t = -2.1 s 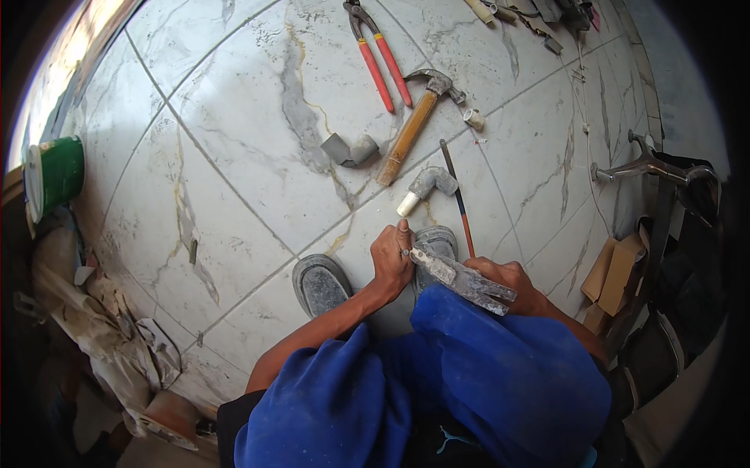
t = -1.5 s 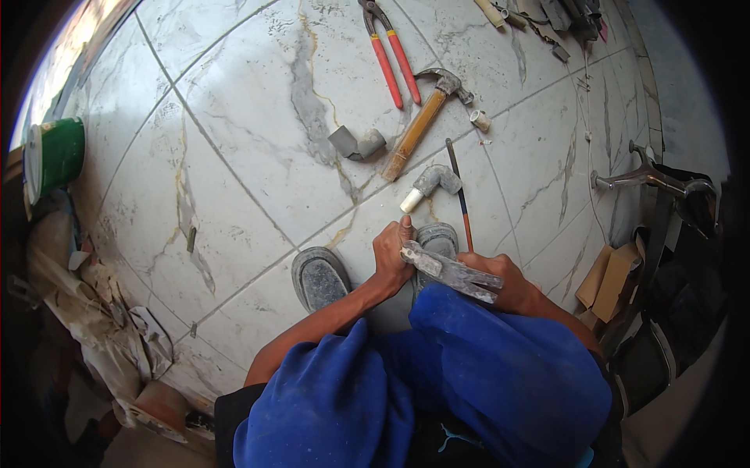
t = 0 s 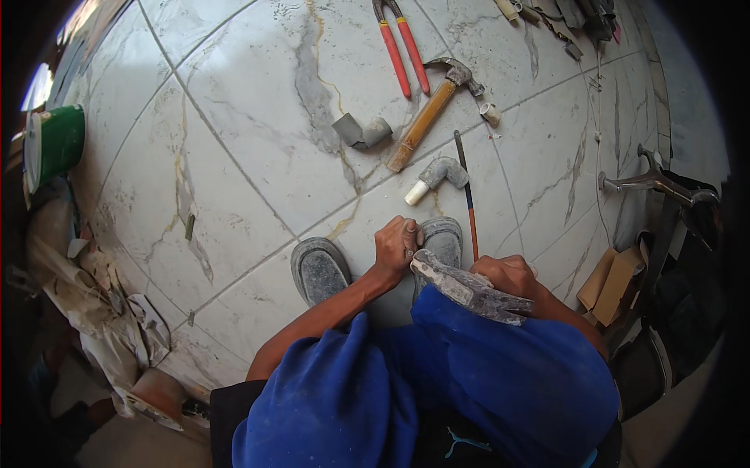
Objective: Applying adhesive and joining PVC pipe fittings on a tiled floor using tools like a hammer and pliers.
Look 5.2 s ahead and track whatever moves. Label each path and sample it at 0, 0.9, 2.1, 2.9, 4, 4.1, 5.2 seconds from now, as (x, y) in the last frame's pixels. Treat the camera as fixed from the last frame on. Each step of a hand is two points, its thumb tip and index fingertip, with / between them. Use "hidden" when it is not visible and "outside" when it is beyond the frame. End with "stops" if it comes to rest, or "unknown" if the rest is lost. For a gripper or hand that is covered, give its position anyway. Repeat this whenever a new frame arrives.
claw hammer with orange and gray handle: (480, 292) (498, 242) (499, 183) (513, 209) stops
gray PVC elbow with long white pipe stub: hidden (406, 241) (357, 312) (353, 320) (344, 289) (344, 288) (358, 315)
left hand: (414, 216)/(415, 236) (426, 223)/(415, 225) (343, 331)/(347, 259) (326, 251)/(359, 249) (321, 246)/(334, 269) (320, 246)/(333, 269) (327, 239)/(343, 257)
right hand: (469, 285)/(471, 268) (480, 246)/(485, 236) (492, 178)/(506, 173) (389, 288)/(396, 273) (362, 313)/(365, 301) (360, 312)/(364, 301) (381, 301)/(389, 300)

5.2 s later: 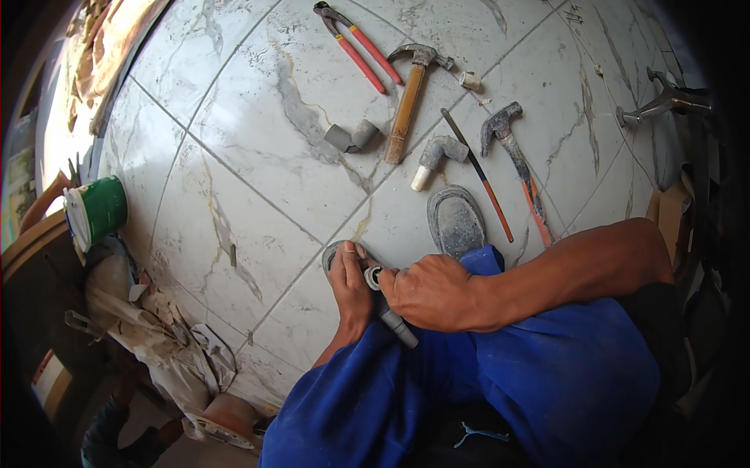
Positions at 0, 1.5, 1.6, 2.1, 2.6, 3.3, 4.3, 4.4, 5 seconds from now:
gray PVC elbow with long white pipe stub: (386, 307) (385, 305) (384, 306) (388, 285) hidden hidden hidden hidden hidden
long steel nail: hidden (380, 267) (379, 262) (377, 253) hidden hidden hidden hidden hidden
left hand: (342, 239)/(364, 254) (345, 231)/(376, 247) (345, 232)/(376, 248) (339, 221)/(377, 234) (390, 205)/(384, 180) (415, 173)/(413, 151) (445, 203)/(449, 187) (444, 205)/(449, 189) (430, 206)/(434, 211)
right hand: (399, 288)/(406, 285) (394, 267)/(401, 249) (392, 268)/(397, 249) (383, 253)/(391, 237) (377, 206)/(389, 200) (409, 175)/(418, 168) (438, 211)/(447, 198) (435, 219)/(446, 204) (490, 169)/(506, 176)

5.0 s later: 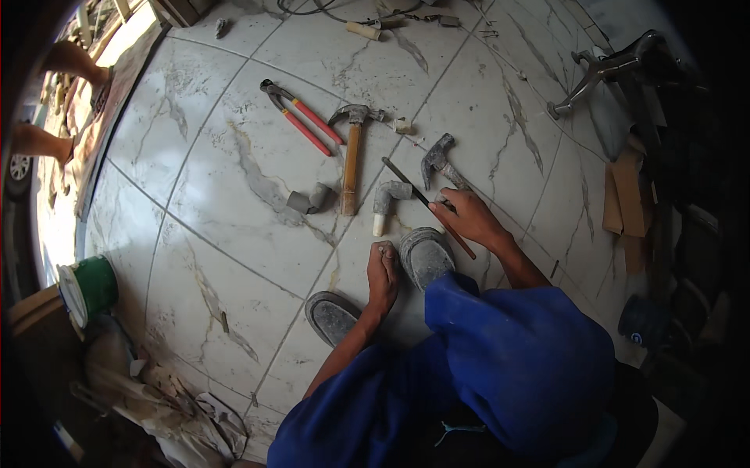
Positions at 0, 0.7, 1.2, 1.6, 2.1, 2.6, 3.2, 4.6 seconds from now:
claw hammer with orange and gray handle: (461, 185) (465, 189) (485, 217) (485, 253) (462, 228) (447, 236) (447, 227) (486, 187)
long steel nail: hidden (387, 270) (393, 271) (391, 258) (393, 255) (391, 255) (389, 254) (383, 256)
left hand: (389, 246)/(394, 250) (394, 254)/(394, 258) (397, 248)/(398, 260) (391, 238)/(396, 251) (392, 242)/(397, 247) (392, 243)/(396, 247) (389, 243)/(395, 245) (399, 259)/(379, 248)
right hand: (434, 200)/(450, 202) (458, 194)/(473, 183) (467, 243)/(471, 231) (465, 270)/(462, 243) (451, 255)/(451, 233) (449, 256)/(445, 235) (444, 252)/(447, 228) (477, 183)/(483, 199)

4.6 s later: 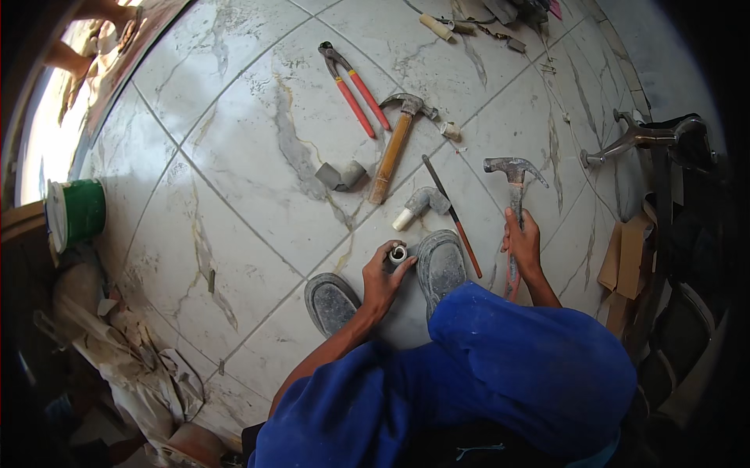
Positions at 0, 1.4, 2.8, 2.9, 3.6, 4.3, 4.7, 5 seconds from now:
gray PVC elbow with long white pipe stub: (398, 255) (362, 289) (330, 279) (332, 278) (338, 284) (329, 295) (337, 285) (328, 286)
long steel nail: (398, 252) (341, 293) (348, 267) (349, 267) (351, 275) (322, 304) (352, 272) (356, 281)
left hand: (414, 258)/(396, 243) (367, 300)/(321, 263) (333, 262)/(330, 258) (333, 261)/(329, 257) (329, 264)/(330, 262) (290, 264)/(324, 268) (304, 263)/(326, 265) (315, 271)/(323, 269)
right hand: (508, 207)/(508, 223) (498, 200)/(511, 210) (354, 285)/(370, 258) (355, 279)/(368, 260) (364, 284)/(379, 273) (355, 327)/(382, 297) (355, 275)/(375, 261) (371, 288)/(396, 279)

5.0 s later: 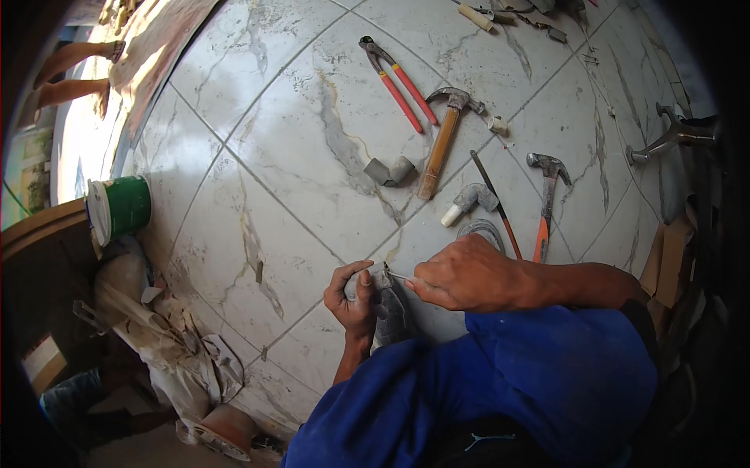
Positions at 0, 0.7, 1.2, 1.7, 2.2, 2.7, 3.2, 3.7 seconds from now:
gray PVC elbow with long white pipe stub: (374, 281) (375, 283) (390, 305) (391, 315) (390, 313) (391, 303) (379, 309) (359, 296)
long steel nail: (401, 277) (395, 274) (416, 285) (405, 293) (398, 296) (425, 296) (410, 302) (383, 300)
left hand: (361, 266)/(369, 264) (356, 267)/(370, 264) (364, 266)/(393, 277) (363, 265)/(390, 280) (362, 265)/(389, 279) (364, 276)/(387, 282) (353, 299)/(366, 294) (331, 284)/(351, 284)
right hand: (415, 285)/(440, 276) (412, 283)/(429, 274) (435, 299)/(451, 285) (429, 302)/(441, 296) (420, 307)/(434, 303) (453, 296)/(463, 291) (433, 308)/(451, 298) (409, 306)/(423, 306)

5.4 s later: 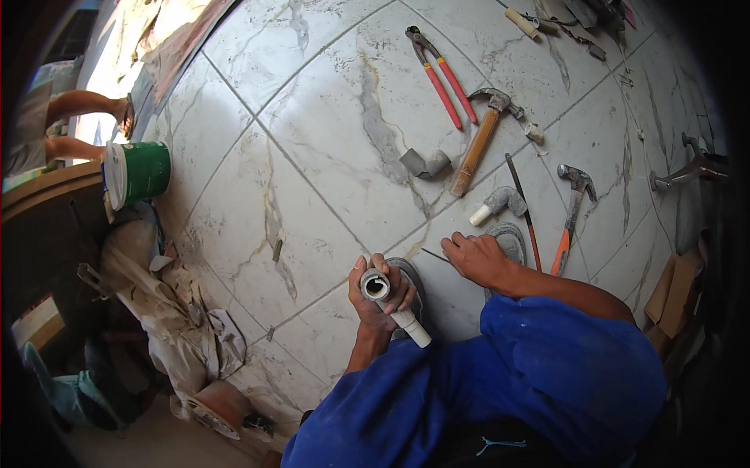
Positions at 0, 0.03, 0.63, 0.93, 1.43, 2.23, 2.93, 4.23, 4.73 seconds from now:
gray PVC elbow with long white pipe stub: (389, 302) (388, 302) (397, 273) (396, 273) (377, 269) (368, 282) (369, 277) (375, 275) (376, 273)
black and orange hacksaw blade: (527, 213) (527, 213) (527, 213) (536, 216) (425, 250) (459, 267) (474, 269) (402, 272) (402, 269)
left hand: (354, 254)/(383, 265) (353, 254)/(383, 265) (362, 233)/(391, 239) (371, 227)/(401, 238) (356, 244)/(381, 260) (353, 252)/(375, 272) (353, 248)/(371, 273) (358, 243)/(369, 263) (357, 244)/(371, 264)
right hand: (454, 249)/(452, 242) (454, 248)/(453, 242) (514, 179)/(525, 173) (527, 173)/(533, 173) (440, 253)/(439, 239) (430, 271)/(411, 256) (415, 277)/(415, 271) stops

